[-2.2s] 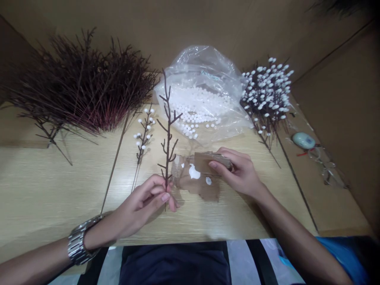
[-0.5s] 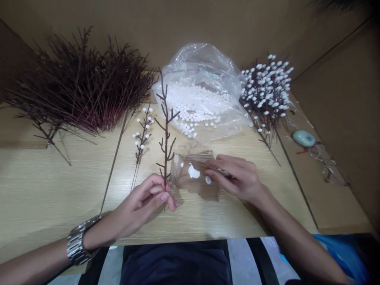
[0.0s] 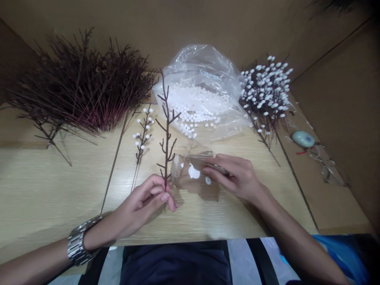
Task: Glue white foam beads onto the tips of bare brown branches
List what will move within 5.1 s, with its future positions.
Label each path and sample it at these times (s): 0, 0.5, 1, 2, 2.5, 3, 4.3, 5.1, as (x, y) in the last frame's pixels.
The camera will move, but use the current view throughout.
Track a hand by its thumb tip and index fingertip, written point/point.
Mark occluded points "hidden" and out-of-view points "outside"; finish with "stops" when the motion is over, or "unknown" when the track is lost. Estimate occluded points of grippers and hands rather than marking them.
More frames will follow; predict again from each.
bare brown branch: (167, 139) (139, 161) (147, 160) (158, 146) (157, 138) (156, 137) (180, 135) (185, 136)
small torn cardboard piece: (210, 165) (223, 150) (223, 145) (237, 146) (228, 152) (216, 155) (211, 163) (209, 167)
left hand: (166, 196)/(167, 196) (162, 190)/(165, 190) (164, 192)/(168, 193) (167, 176)/(172, 174) (161, 174)/(166, 174) (161, 175)/(165, 176) (166, 177)/(172, 180) (166, 177)/(174, 181)
right hand: (207, 171)/(200, 165) (228, 145)/(223, 150) (225, 146)/(223, 146) (241, 148)/(236, 139) (228, 155)/(224, 144) (217, 157)/(211, 147) (209, 170)/(208, 168) (206, 174)/(207, 167)

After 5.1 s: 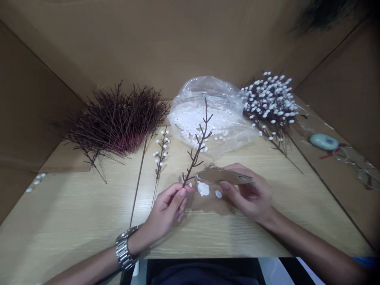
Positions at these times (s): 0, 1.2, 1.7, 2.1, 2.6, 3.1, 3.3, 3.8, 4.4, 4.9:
bare brown branch: (198, 151) (211, 156) (209, 155) (203, 155) (204, 155) (217, 164) (222, 166) (222, 173) stops
small torn cardboard piece: (223, 177) (223, 180) (241, 174) (244, 164) (240, 169) (281, 181) (277, 178) (251, 166) (258, 166) (263, 162)
left hand: (185, 189)/(193, 192) (188, 194)/(196, 194) (188, 193)/(195, 195) (187, 192)/(195, 194) (187, 192)/(195, 194) (191, 197)/(199, 193) stops
right hand: (221, 184)/(220, 177) (225, 185)/(223, 180) (234, 181)/(235, 178) (238, 170)/(242, 177) (235, 177)/(238, 177) (250, 185)/(254, 182) (255, 187)/(258, 183) (246, 180)/(256, 190) (251, 178)/(260, 191) (251, 179)/(264, 190)

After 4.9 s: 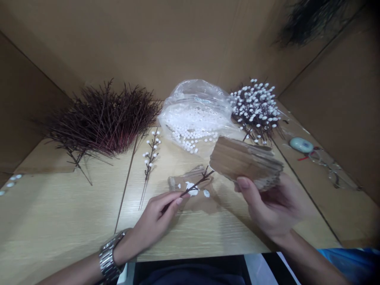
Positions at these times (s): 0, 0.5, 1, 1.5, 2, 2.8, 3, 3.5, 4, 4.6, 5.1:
bare brown branch: (211, 173) (211, 173) (209, 175) (207, 179) (207, 178) (213, 170) (200, 162) (196, 160) (198, 160) stops
small torn cardboard piece: (245, 163) (240, 166) (235, 164) (231, 170) (229, 171) (295, 169) (296, 162) (248, 161) (239, 164) (240, 166) (246, 165)
left hand: (180, 200)/(190, 194) (182, 201)/(190, 192) (182, 199)/(190, 191) (183, 200)/(193, 194) (183, 199)/(193, 195) (183, 199)/(191, 195) (179, 196)/(186, 194) (177, 196)/(183, 197) stops
right hand: (234, 178)/(245, 189) (236, 178)/(246, 192) (233, 178)/(242, 189) (231, 181)/(234, 188) (232, 181)/(231, 188) (261, 184)/(270, 185) (273, 179)/(287, 178) (237, 174)/(243, 164) (230, 177)/(237, 167) (229, 177)/(236, 166) (230, 177)/(236, 170)

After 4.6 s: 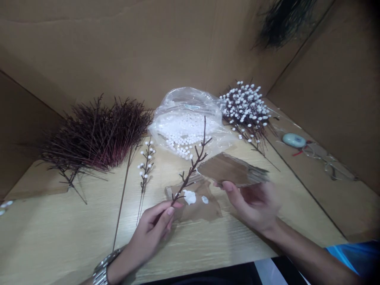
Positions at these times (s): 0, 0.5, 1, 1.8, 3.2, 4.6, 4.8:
bare brown branch: (193, 168) (194, 168) (199, 173) (202, 177) (191, 171) stops
small torn cardboard piece: (230, 171) (236, 170) (255, 170) (257, 167) (238, 147) (255, 159) (248, 162)
right hand: (222, 184)/(226, 172) (223, 183)/(227, 176) (233, 185)/(243, 179) (234, 183)/(248, 176) (235, 159)/(237, 154) (237, 176)/(252, 169) (233, 177)/(248, 165)

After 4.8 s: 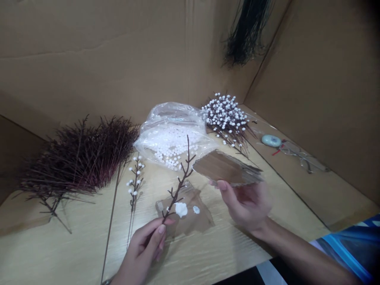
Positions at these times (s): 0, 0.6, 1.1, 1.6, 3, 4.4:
small torn cardboard piece: (226, 169) (228, 168) (227, 167) (245, 155) (241, 157) (251, 158)
right hand: (216, 185)/(226, 172) (216, 184)/(228, 170) (217, 183)/(227, 173) (231, 173)/(241, 175) (225, 176)/(238, 171) (237, 175)/(250, 167)

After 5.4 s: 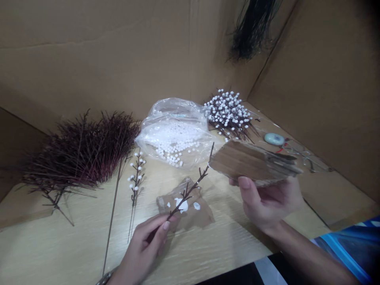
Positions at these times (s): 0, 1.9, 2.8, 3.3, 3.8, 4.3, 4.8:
bare brown branch: (192, 188) (190, 186) (180, 177) (170, 173) (165, 178) (161, 177) (157, 172)
small torn cardboard piece: (254, 164) (299, 175) (211, 198) (209, 202) (209, 202) (209, 202) hidden
white foam bead: hidden hidden hidden hidden hidden (189, 163) (161, 199)
left hand: (170, 223)/(177, 218) (169, 223)/(176, 220) (162, 219)/(172, 216) (156, 218)/(168, 212) (151, 221)/(164, 219) (149, 215)/(159, 224) (143, 213)/(154, 219)
right hand: (235, 180)/(249, 176) (257, 185)/(280, 170) (213, 208)/(220, 214) (209, 170)/(208, 173) (189, 155)/(191, 150) (188, 166)/(190, 163) (159, 205)/(160, 200)

